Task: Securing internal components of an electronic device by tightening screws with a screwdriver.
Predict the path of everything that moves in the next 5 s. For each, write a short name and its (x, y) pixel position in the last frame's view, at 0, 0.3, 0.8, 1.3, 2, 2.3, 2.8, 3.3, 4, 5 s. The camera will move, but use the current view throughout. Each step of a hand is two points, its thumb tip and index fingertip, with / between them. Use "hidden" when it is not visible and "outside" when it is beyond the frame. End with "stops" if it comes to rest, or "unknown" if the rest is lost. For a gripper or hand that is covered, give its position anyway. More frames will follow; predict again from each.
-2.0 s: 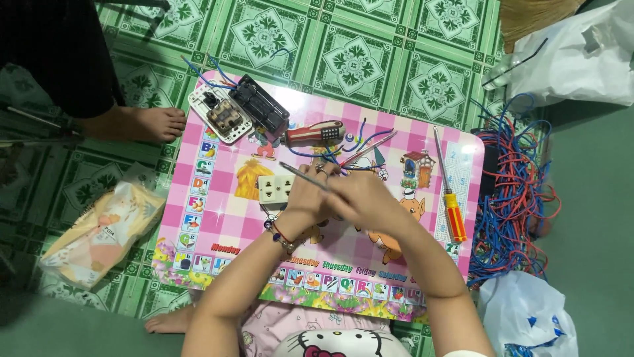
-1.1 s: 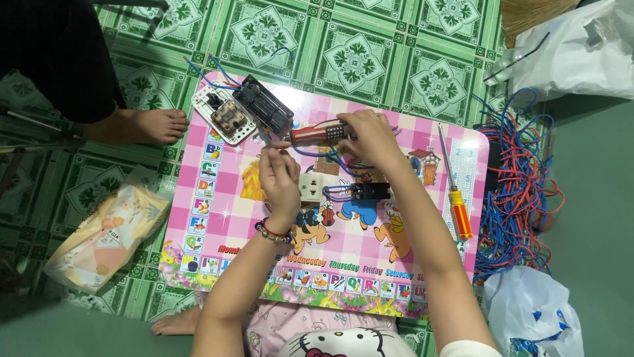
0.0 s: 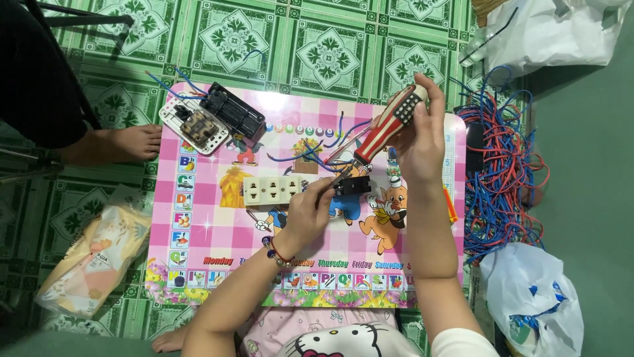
flag-patterned screwdriver handle: (390, 124) (393, 126) (370, 145) (375, 161) (421, 144) (413, 153) (379, 169) (383, 169) (379, 169) (380, 156)
metal screwdriver shaft: (342, 173) (344, 175) (335, 184) (342, 197) (355, 171) (352, 177) (342, 182) (346, 180) (343, 180) (342, 176)
left hand: (330, 192)/(333, 183) (332, 192)/(334, 185) (335, 191)/(342, 195) (344, 202)/(351, 210) (316, 179)/(332, 170) (324, 196)/(338, 172) (340, 198)/(335, 177) stops
right hand: (424, 106)/(421, 78) (427, 111)/(425, 81) (376, 138)/(389, 107) (364, 156)/(389, 120) (412, 143)/(454, 113) (402, 153)/(441, 125) (387, 177)/(378, 153) (380, 170)/(380, 159) (394, 182)/(375, 155) (380, 165)/(374, 130)

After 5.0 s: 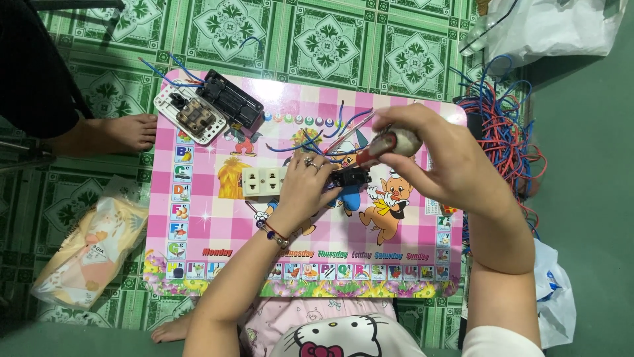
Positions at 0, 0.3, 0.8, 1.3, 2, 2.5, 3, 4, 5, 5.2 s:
flag-patterned screwdriver handle: (387, 146) (385, 149) (380, 153) (378, 143) (374, 137) (402, 146) (410, 142) (411, 171) (403, 178) (400, 183)
metal screwdriver shaft: (347, 167) (347, 168) (345, 170) (345, 169) (339, 174) (346, 170) (348, 172) (349, 183) (343, 187) (340, 186)
left hand: (341, 188)/(334, 166) (340, 188)/(331, 168) (340, 188)/(331, 167) (341, 188)/(330, 168) (339, 186)/(333, 168) (342, 187)/(334, 169) (341, 186)/(335, 167) (328, 186)/(323, 184) (335, 188)/(335, 170) (335, 189)/(336, 171)
right hand: (385, 156)/(380, 119) (392, 156)/(371, 118) (381, 174)/(379, 126) (378, 151)/(388, 127) (356, 140)/(384, 120) (364, 140)/(424, 142) (384, 133)/(452, 134) (392, 167)/(461, 168) (380, 169)/(444, 168) (377, 175)/(431, 164)

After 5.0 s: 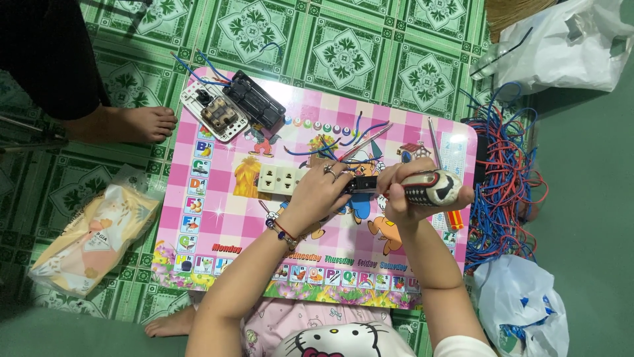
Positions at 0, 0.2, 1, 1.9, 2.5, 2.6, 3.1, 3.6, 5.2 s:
flag-patterned screwdriver handle: (426, 186) (424, 190) (396, 172) (415, 182) (415, 198) (421, 198) (417, 197) (429, 192) (536, 202)
metal screwdriver shaft: (366, 190) (364, 189) (357, 186) (364, 192) (362, 198) (364, 198) (366, 200) (375, 195) (431, 210)
left hand: (348, 193)/(350, 176) (348, 194)/(350, 176) (350, 193)/(350, 175) (349, 197)/(348, 178) (347, 202)/(344, 182) (347, 199)/(342, 188) (345, 196)/(343, 190) (353, 202)/(352, 177) (354, 209)/(348, 176)
right hand: (402, 176)/(468, 179) (400, 182)/(456, 174) (380, 183)/(422, 170) (406, 196)/(448, 177) (408, 211)/(441, 197) (416, 213)/(444, 203) (410, 209)/(440, 197) (426, 208)/(459, 193) (561, 195)/(588, 184)

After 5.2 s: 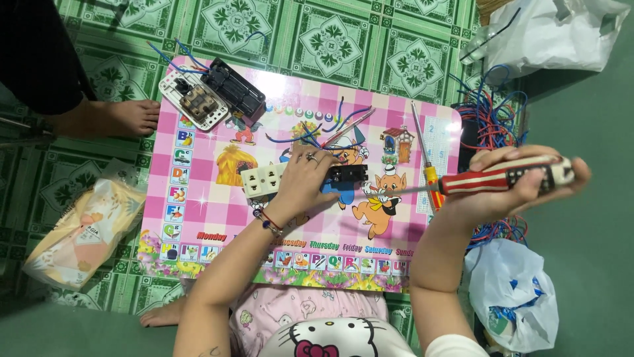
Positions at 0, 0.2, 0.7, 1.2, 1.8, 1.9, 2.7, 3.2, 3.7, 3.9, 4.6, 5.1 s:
flag-patterned screwdriver handle: (505, 178) (446, 174) (397, 179) (399, 181) (401, 183) (405, 184) (424, 179) (396, 186) (386, 174) (387, 182) (394, 183) (409, 190)
metal screwdriver shaft: (406, 191) (401, 250) (362, 244) (365, 246) (365, 243) (366, 237) (358, 190) (349, 192) (348, 188) (348, 188) (357, 195) (358, 199)
small black switch block: (349, 174) (350, 173) (350, 173) (350, 173) (349, 180) (349, 188) (348, 197) (348, 197) (349, 196) (349, 195) (352, 188) (352, 188)
left hand: (340, 196)/(333, 163) (336, 193)/(339, 163) outside outside (333, 193)/(331, 174) (333, 201)/(331, 181) (330, 207)/(331, 186) (330, 206)/(330, 187) (333, 207)/(329, 187) (332, 206)/(332, 187) (326, 193)/(325, 170) (172, 121)/(164, 132)
right hand: (528, 170)/(554, 159) (467, 151)/(465, 141) (405, 161)/(403, 153) (408, 162)/(398, 164) (413, 164)/(401, 166) (424, 166)/(412, 165) (435, 185)/(469, 169) (381, 193)/(423, 177) (367, 181)/(395, 164) (376, 177)/(386, 174) (374, 185)/(390, 165) (389, 188)/(418, 168)

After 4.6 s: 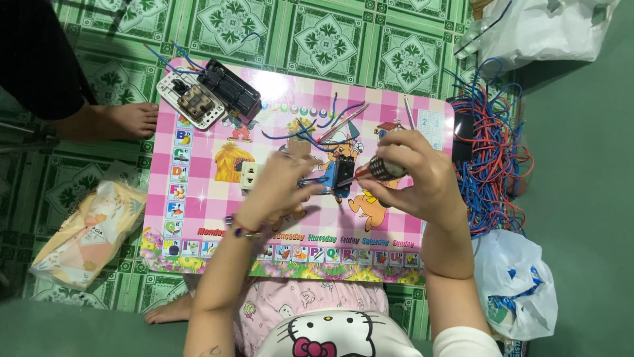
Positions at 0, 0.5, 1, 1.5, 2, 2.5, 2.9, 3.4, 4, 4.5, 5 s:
flag-patterned screwdriver handle: (382, 169) (398, 175) (398, 169) (388, 161) (385, 169) (400, 151) (388, 171) (409, 168) (411, 171) (408, 169) (406, 164)
metal screwdriver shaft: (347, 181) (349, 186) (351, 177) (348, 167) (350, 166) (356, 160) (351, 164) (362, 158) stops
small black switch block: (344, 176) (344, 176) (344, 176) (344, 176) (348, 177) (351, 176) (351, 173) (356, 169) stops
left hand: (321, 184)/(319, 162) (167, 118)/(160, 131) (169, 123)/(160, 134) (295, 180)/(289, 152) (343, 197)/(350, 162) (346, 196)/(347, 166) (342, 191)/(346, 162) stops
right hand: (363, 171)/(377, 150) (379, 174)/(405, 153) (378, 171)/(402, 150) (357, 157)/(395, 140) (367, 178)/(381, 176) (383, 161)/(390, 147) (386, 179)/(384, 166) (389, 177)/(410, 156) (394, 188)/(404, 178) (392, 184)/(402, 173) (387, 184)/(403, 166)

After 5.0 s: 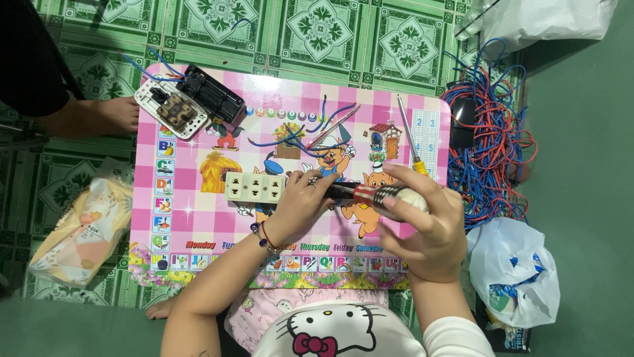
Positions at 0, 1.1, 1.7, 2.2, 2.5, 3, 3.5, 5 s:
flag-patterned screwdriver handle: (390, 200) (391, 213) (388, 219) (392, 212) (393, 210) (396, 216) (402, 220) (370, 197)
metal screwdriver shaft: (344, 188) (343, 198) (342, 201) (342, 198) (343, 198) (345, 200) (347, 202) (334, 195)
small black switch block: (343, 190) (341, 190) (340, 185) (340, 191) (340, 191) (341, 191) (341, 191) (330, 212)
left hand: (334, 200)/(338, 175) (332, 201)/(328, 180) (329, 198)/(325, 184) (328, 197)/(327, 181) (327, 198)/(327, 181) (328, 197)/(328, 181) (327, 198)/(327, 182) (329, 188)/(341, 184)
right hand: (372, 218)/(386, 206) (369, 212)/(401, 208) (370, 229)/(379, 239) (370, 229)/(392, 229) (381, 231)/(400, 224) (393, 233)/(393, 227) (389, 230)/(390, 232) (356, 210)/(365, 212)

